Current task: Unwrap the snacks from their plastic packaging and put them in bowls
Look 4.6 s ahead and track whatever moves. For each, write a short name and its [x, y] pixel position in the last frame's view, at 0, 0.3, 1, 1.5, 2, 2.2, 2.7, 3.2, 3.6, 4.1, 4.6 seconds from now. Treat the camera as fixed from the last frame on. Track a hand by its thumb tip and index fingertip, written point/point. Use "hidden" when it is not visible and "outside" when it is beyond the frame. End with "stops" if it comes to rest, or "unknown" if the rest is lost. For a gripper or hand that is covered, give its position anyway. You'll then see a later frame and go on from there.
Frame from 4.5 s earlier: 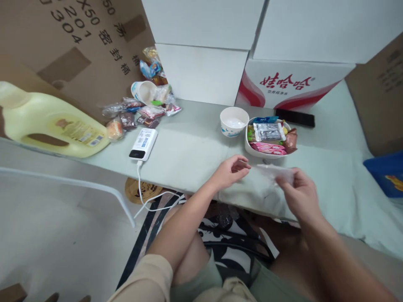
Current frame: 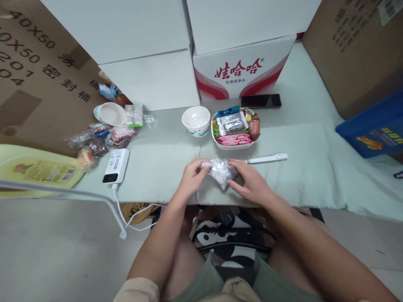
chocolate wafer packet: [220, 171] [215, 171] [215, 166] [208, 171] [226, 164] [226, 165] [235, 161] [233, 125] stops
clear plastic wrap sheet: [220, 172] [214, 171] [213, 165] [203, 172] [215, 182] [208, 181] [186, 165] [182, 163] [182, 163] [189, 170] [206, 179]
left hand: [212, 165]/[212, 166] [204, 156]/[201, 159] [197, 164]/[195, 157] [185, 167]/[182, 174] [207, 174]/[205, 177] [188, 163]/[188, 168] [157, 163]/[156, 165] [155, 160]/[154, 161] [156, 160]/[154, 162] [161, 159]/[161, 163] [171, 156]/[173, 167]
right hand: [229, 180]/[225, 164] [228, 180]/[224, 172] [236, 174]/[232, 161] [219, 210]/[212, 210] [219, 182]/[224, 161] [226, 172]/[225, 172] [234, 168]/[238, 150] [245, 132]/[234, 123] [241, 124]/[233, 115] [230, 141]/[227, 132] [228, 168]/[230, 160]

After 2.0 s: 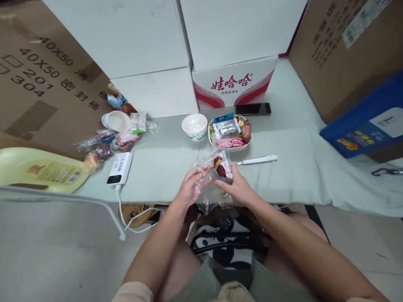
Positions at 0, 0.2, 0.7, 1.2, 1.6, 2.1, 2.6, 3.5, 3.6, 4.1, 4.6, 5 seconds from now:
chocolate wafer packet: [222, 165] [222, 165] [229, 162] [226, 130] [228, 129] stops
clear plastic wrap sheet: [211, 180] [205, 180] [183, 166] [177, 165] [177, 165] [184, 171] [202, 178] [208, 180] [208, 179] [212, 178] [211, 182] [215, 180]
left hand: [203, 172]/[202, 175] [186, 163]/[187, 167] [159, 163]/[158, 165] [158, 161]/[156, 162] [158, 160]/[157, 162] [163, 159]/[162, 163] [172, 157]/[173, 167] [177, 161]/[172, 152] [176, 161]/[169, 152] [184, 166]/[182, 158] [177, 167]/[173, 169] [189, 158]/[186, 162]
right hand: [215, 181]/[220, 162] [221, 171]/[220, 172] [228, 167]/[232, 152] [237, 136]/[228, 128] [234, 128]/[227, 121] [224, 143]/[221, 136] [222, 167]/[225, 161] [233, 172]/[233, 155] [236, 168]/[236, 155] [243, 165]/[240, 157] [246, 162]/[247, 163] [247, 164]/[247, 157]

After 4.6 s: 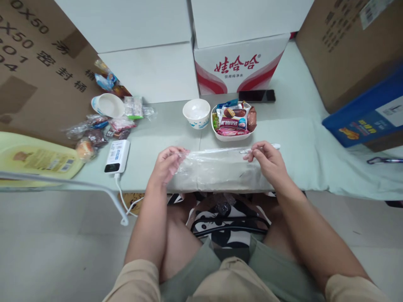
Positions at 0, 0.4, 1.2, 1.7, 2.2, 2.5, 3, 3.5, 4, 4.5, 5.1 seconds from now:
clear plastic wrap sheet: [215, 169] [217, 168] [218, 179] [223, 180] [212, 167] [213, 166] [220, 162] [216, 170] [217, 169] [222, 156] [220, 161]
left hand: [180, 154]/[175, 156] [190, 146]/[187, 150] [197, 150]/[197, 144] [195, 151]/[192, 158] [212, 149]/[212, 148] [213, 159]/[211, 155] [211, 156]/[211, 151] [209, 159]/[210, 154] [209, 162]/[205, 148] [214, 155]/[212, 151] [208, 161]/[208, 155]
right hand: [252, 149]/[252, 151] [251, 152]/[250, 145] [221, 178]/[231, 174] [225, 169]/[223, 165] [222, 155]/[225, 157] [224, 155]/[221, 155] [235, 153]/[228, 153] [234, 166]/[224, 160] [227, 164]/[230, 145] [228, 155]/[231, 158] [230, 159]/[232, 153]

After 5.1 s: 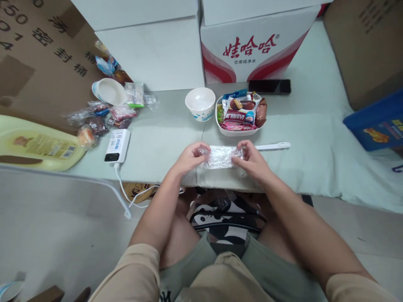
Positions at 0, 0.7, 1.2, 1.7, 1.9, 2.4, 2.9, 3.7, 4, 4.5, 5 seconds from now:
white paper cup with blue print: [200, 103] [200, 103] [200, 103] [200, 103] [200, 103] [202, 100] [210, 103] [237, 107] [237, 111] [223, 112] [220, 88]
white bowl of snacks: [241, 114] [241, 114] [241, 114] [241, 114] [241, 114] [238, 111] [259, 109] [329, 85] [324, 76] [315, 39] [322, 13]
chocolate wafer packet: [241, 110] [241, 110] [241, 110] [241, 110] [241, 110] [241, 110] [258, 105] [329, 77] [326, 67] [317, 30] hidden
clear plastic wrap sheet: [222, 157] [222, 151] hidden hidden hidden [201, 95] [214, 97] [242, 105] [241, 108] [229, 103] [225, 81]
left hand: [208, 157]/[209, 150] [218, 144]/[220, 142] [198, 96]/[200, 94] [211, 102]/[212, 103] [207, 95]/[207, 97] [202, 111]/[206, 111] [215, 115]/[217, 118] [239, 120]/[240, 123] [238, 123]/[239, 127] [223, 121]/[228, 121] [224, 100]/[227, 96]
right hand: [233, 157]/[235, 149] [234, 152]/[227, 151] [240, 145]/[234, 152] [249, 139]/[243, 147] [257, 139]/[252, 141] [238, 132]/[234, 123] [262, 128]/[257, 124] [310, 122]/[323, 102] [310, 110]/[320, 88] [300, 73]/[309, 50] [304, 83]/[298, 68]

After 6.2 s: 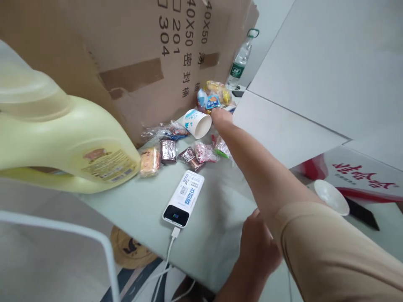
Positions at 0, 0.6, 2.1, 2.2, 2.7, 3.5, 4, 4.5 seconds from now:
white paper cup with blue print: [331, 198] [331, 198] [331, 198] [331, 198] [331, 198] [334, 192] [326, 209] [326, 209]
pink translucent bowl: [215, 106] hidden [328, 127] outside outside [384, 248] stops
bunch of wrapped snacks: [213, 95] hidden [244, 154] stops
left hand: [284, 230]/[283, 227] [286, 245]/[276, 249] [292, 227]/[291, 223] [289, 225]/[288, 221] [312, 238]/[312, 238] [315, 239]/[316, 240] [307, 236]/[311, 239] [310, 234]/[313, 238]

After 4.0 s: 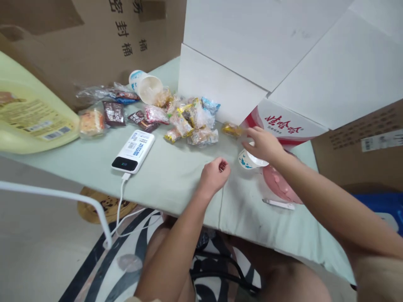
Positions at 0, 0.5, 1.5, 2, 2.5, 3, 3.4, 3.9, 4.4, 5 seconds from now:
white utility knife: [278, 203] [278, 203] [284, 201] [276, 204] [264, 197] [262, 195] [283, 203] stops
yellow snack packet: [231, 130] [226, 126] [243, 174] [248, 177] [252, 180] [236, 165] [240, 186] [242, 191] [250, 192] [261, 198]
crinkled clear plastic wrap: [231, 130] [226, 126] [244, 176] [250, 179] [253, 181] [238, 166] [239, 180] [240, 179] [244, 181] [250, 192]
left hand: [226, 167]/[228, 169] [228, 166]/[230, 168] [258, 183]/[239, 160] [257, 192]/[247, 166] [264, 197]/[253, 170] [250, 180]/[232, 157] [243, 174]/[236, 177] [245, 180]/[233, 165] [253, 190]/[245, 190] [249, 177]/[249, 181]
right hand: [242, 144]/[240, 135] [229, 135]/[228, 128] [281, 208]/[273, 196] [280, 205]/[269, 196] [266, 202]/[262, 200] [264, 201]/[259, 198] [266, 202]/[262, 190] [253, 205]/[250, 195] [244, 226]/[241, 231] [270, 208]/[263, 191]

